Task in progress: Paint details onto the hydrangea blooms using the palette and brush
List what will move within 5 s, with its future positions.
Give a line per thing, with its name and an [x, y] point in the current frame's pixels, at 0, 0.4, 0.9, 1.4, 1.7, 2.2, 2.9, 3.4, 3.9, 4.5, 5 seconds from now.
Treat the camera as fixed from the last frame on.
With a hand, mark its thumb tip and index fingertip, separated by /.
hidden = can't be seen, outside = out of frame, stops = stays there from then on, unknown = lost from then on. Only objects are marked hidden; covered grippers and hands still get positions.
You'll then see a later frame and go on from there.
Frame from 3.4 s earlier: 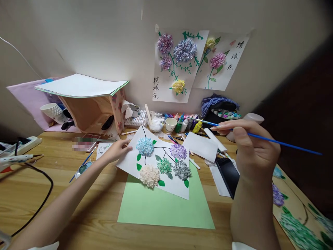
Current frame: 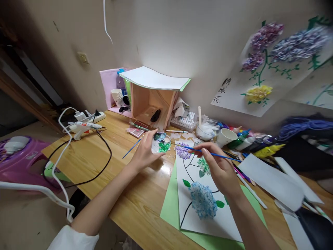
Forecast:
small flower-shaped paint palette: [161, 143] [168, 147] [170, 149] [170, 150] [170, 150] [170, 150] [166, 147] [171, 151] [172, 152] [173, 152] [176, 156]
blue paintbrush: [208, 153] [203, 154] [200, 157] [208, 155] [201, 157] [197, 158] [234, 146] [203, 158] [204, 159] [206, 158] [200, 158]
left hand: [164, 152]/[158, 130] [172, 156]/[167, 136] [175, 160]/[167, 138] [174, 161]/[168, 139] [173, 160]/[169, 140] [173, 160]/[170, 140] [170, 155]/[163, 138] [173, 160]/[168, 141] [174, 161]/[170, 141] [175, 162]/[170, 142] [177, 167]/[174, 144]
right hand: [201, 149]/[194, 149] [197, 151]/[192, 152] [194, 155]/[188, 156] [201, 153]/[195, 155] [196, 152]/[191, 159] [192, 154]/[188, 161] [226, 141]/[220, 139] [197, 156]/[191, 159] [199, 158]/[193, 160] [202, 158]/[195, 159] [196, 157]/[189, 156]

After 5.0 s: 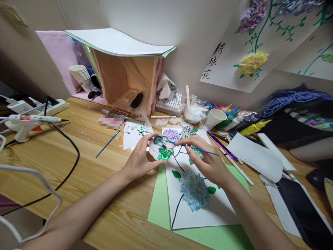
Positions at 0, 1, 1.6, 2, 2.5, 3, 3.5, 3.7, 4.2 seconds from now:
small flower-shaped paint palette: [161, 149] [162, 150] [163, 151] [163, 151] [163, 151] [162, 151] [149, 138] stops
blue paintbrush: [190, 147] [191, 148] [191, 148] [193, 147] [193, 146] [196, 142] [200, 151] [194, 152] [189, 153]
left hand: [164, 160]/[158, 134] [165, 164]/[160, 136] [166, 165]/[162, 136] [166, 164]/[162, 136] [165, 164]/[162, 137] [166, 164]/[162, 136] [155, 145]/[143, 128] stops
right hand: [186, 147]/[177, 147] [187, 148]/[178, 148] [186, 148]/[177, 148] [189, 146]/[180, 147] [188, 146]/[179, 146] [192, 141]/[181, 141] [195, 151]/[189, 152] [190, 153]/[184, 152] [188, 154]/[181, 153]

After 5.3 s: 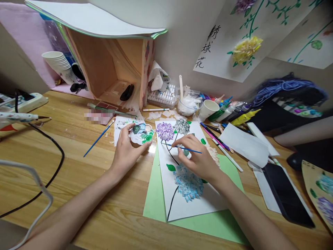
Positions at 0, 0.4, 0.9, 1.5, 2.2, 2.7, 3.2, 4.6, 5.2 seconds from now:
blue paintbrush: [181, 148] [186, 148] [186, 144] [183, 144] [188, 146] [186, 143] [185, 142] [194, 142] [186, 143]
right hand: [179, 149]/[173, 149] [182, 149]/[176, 151] [183, 145]/[177, 146] [181, 144]/[175, 145] [184, 146]/[177, 149] [182, 143]/[175, 145] [182, 142]/[175, 144] [190, 140]/[183, 144] [183, 142]/[177, 146]

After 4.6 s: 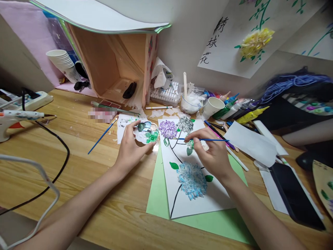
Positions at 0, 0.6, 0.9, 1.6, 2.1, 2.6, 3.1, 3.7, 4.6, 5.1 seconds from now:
small flower-shaped paint palette: [146, 133] [146, 133] [146, 132] [146, 133] [147, 133] [147, 133] [149, 133] [157, 141] [145, 132] [146, 132]
blue paintbrush: [199, 140] [189, 141] [191, 141] [188, 140] [190, 139] [189, 139] [190, 141] [191, 145] [188, 141] [190, 138]
left hand: [153, 142]/[142, 122] [152, 141]/[141, 121] [152, 141]/[141, 122] [153, 141]/[142, 122] [153, 142]/[141, 122] [153, 142]/[142, 122] [155, 143]/[144, 123] [161, 153]/[155, 127] [152, 140]/[140, 120] [152, 141]/[141, 121]
right hand: [194, 138]/[186, 142] [186, 140]/[180, 144] [186, 140]/[179, 143] [186, 139]/[179, 143] [186, 138]/[179, 141] [186, 138]/[180, 143] [187, 138]/[181, 144] [184, 146]/[173, 143] [185, 139]/[180, 144] [186, 138]/[180, 143]

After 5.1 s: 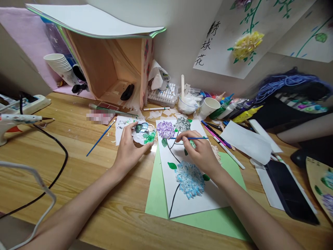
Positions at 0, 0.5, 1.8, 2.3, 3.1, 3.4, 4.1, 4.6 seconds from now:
small flower-shaped paint palette: [144, 133] [144, 133] [145, 134] [145, 134] [152, 139] [154, 142] [149, 136] [149, 136]
blue paintbrush: [186, 138] [188, 140] [187, 140] [187, 140] [188, 144] [185, 145] [184, 142] [186, 141]
left hand: [150, 141]/[139, 123] [151, 142]/[139, 123] [151, 142]/[140, 123] [151, 143]/[140, 124] [156, 149]/[148, 126] [159, 154]/[153, 128] [153, 146]/[145, 124] [153, 146]/[145, 124]
right hand: [183, 138]/[177, 143] [183, 138]/[178, 144] [183, 139]/[178, 145] [183, 139]/[178, 145] [186, 144]/[177, 142] [180, 146]/[171, 143] [183, 142]/[177, 145] [183, 141]/[178, 145]

